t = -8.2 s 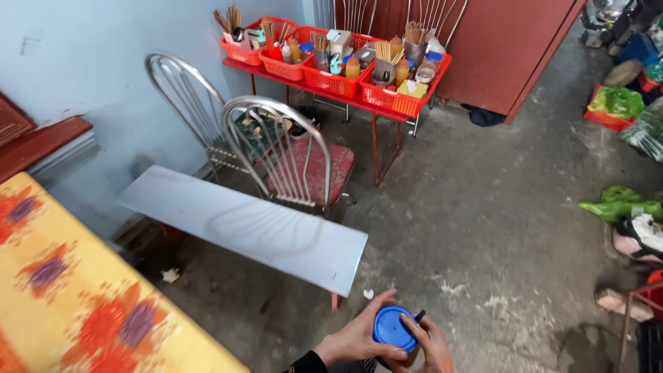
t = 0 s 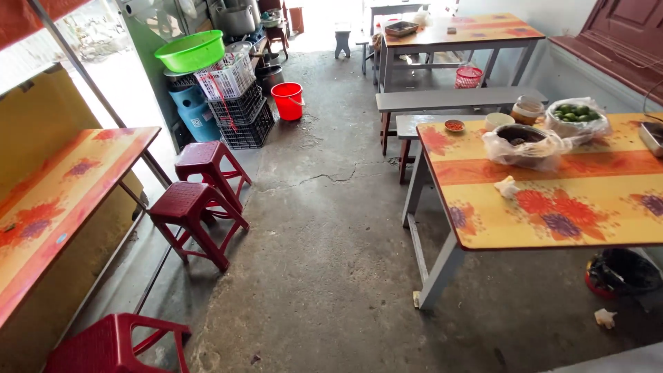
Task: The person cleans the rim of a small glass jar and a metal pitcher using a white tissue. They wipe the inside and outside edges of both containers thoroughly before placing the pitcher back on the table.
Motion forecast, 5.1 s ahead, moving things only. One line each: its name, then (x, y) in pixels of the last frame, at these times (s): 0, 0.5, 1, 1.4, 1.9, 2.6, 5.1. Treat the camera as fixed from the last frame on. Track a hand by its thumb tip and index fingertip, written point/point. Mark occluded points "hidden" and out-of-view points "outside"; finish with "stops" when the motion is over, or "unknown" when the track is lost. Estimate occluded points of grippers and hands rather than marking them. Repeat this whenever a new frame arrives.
crumpled white tissue: (507, 188) (507, 188) (507, 188) (507, 188) (494, 165) (481, 187) hidden
clear sauce jar with hinged lid: (527, 110) (527, 110) (527, 110) (527, 110) (527, 110) (522, 109) (468, 136)

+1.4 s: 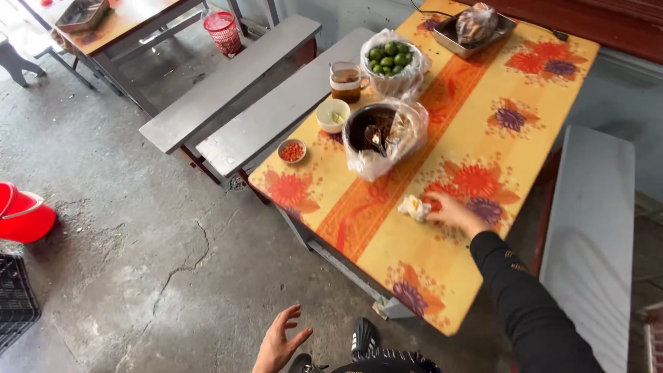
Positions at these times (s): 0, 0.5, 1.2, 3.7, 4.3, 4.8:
crumpled white tissue: (414, 207) (399, 197) (406, 232) hidden (385, 191) (396, 202)
clear sauce jar with hinged lid: (345, 82) (345, 82) (344, 79) (357, 198) (370, 200) (371, 202)
left hand: (310, 330)/(299, 308) (283, 182)/(275, 158) (341, 93)/(334, 67) (348, 206)/(345, 188) (356, 207)/(349, 189) (374, 222)/(365, 174)
right hand: (424, 218)/(421, 194) (393, 213)/(401, 180) (401, 237)/(412, 236) unknown

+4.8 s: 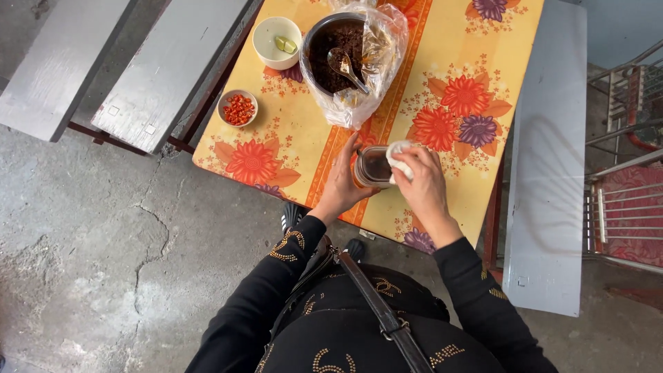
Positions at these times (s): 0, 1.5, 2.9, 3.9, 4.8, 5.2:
crumpled white tissue: (399, 157) (385, 166) (413, 191) (403, 162) (455, 189) (486, 216)
clear sauce jar with hinged lid: (373, 168) (378, 165) (385, 169) (379, 168) (400, 176) (384, 170)
left hand: (380, 191)/(355, 133) (384, 187)/(362, 129) (387, 193)/(368, 130) (367, 187)/(346, 133) (411, 173)/(439, 148) (403, 170)/(433, 138)
right hand: (393, 171)/(392, 158) (383, 179)/(379, 174) (420, 180)/(419, 173) (401, 165)/(399, 158) (467, 184)/(467, 173) (497, 212)/(504, 205)

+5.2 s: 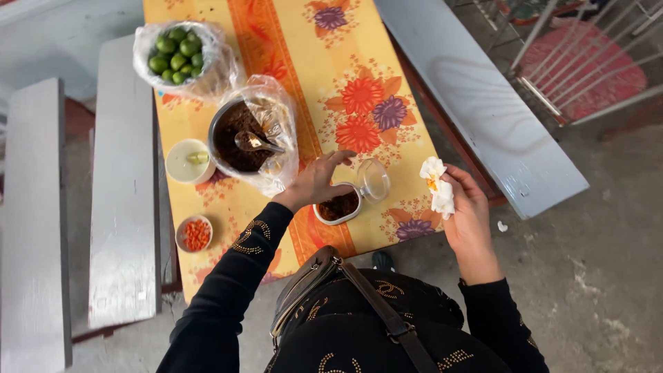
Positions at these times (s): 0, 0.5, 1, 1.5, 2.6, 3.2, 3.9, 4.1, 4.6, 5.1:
crumpled white tissue: (437, 185) (378, 201) (397, 215) (377, 202) (355, 173) (331, 197) (332, 200) (327, 195) (322, 197) (335, 188)
clear sauce jar with hinged lid: (338, 204) (337, 202) (327, 196) (327, 196) (340, 208) (357, 206) (350, 204) (352, 205) (358, 210) (358, 209)
left hand: (352, 193)/(356, 153) (354, 215)/(358, 154) (344, 208)/(340, 145) (375, 199)/(377, 174) (337, 164)/(352, 136) (332, 138)/(364, 142) (319, 153)/(341, 140) (311, 148)/(340, 141) (305, 148)/(337, 146) (315, 160)/(332, 147)
right hand: (442, 177)/(443, 167) (383, 193)/(387, 174) (412, 207)/(407, 194) (389, 208)/(395, 189) (356, 176)/(368, 170) (333, 195)/(326, 192) (331, 203)/(334, 199) (322, 200)/(327, 195) (321, 203)/(321, 199) (338, 194)/(336, 193)

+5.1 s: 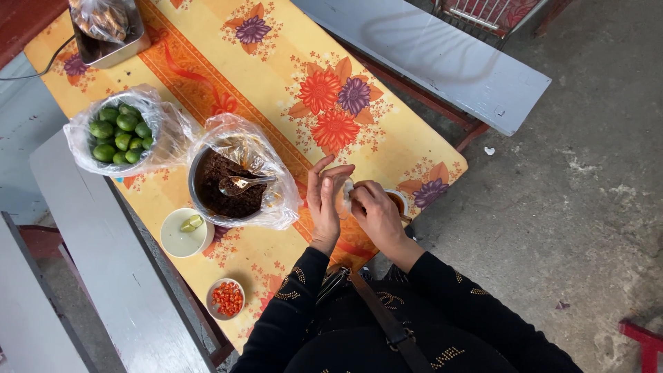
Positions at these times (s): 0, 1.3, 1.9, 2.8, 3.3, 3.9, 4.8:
crumpled white tissue: (349, 194) (347, 208) (342, 204) (350, 202) (351, 196) (335, 186) (353, 189)
clear sauce jar with hinged lid: (387, 204) (386, 204) (387, 205) (389, 203) (391, 203) (353, 210) (368, 213)
left hand: (323, 177)/(331, 157) (311, 175)/(330, 161) (311, 178)/(333, 164) (307, 178)/(330, 165) (309, 180)/(333, 167) (347, 212)/(336, 204) (335, 207)/(337, 183)
right hand: (354, 197)/(353, 198) (351, 210)/(351, 211) (344, 209)/(345, 210) (353, 205)/(355, 205) (356, 197)/(356, 198) (340, 198)/(324, 195) (357, 185)/(358, 179)

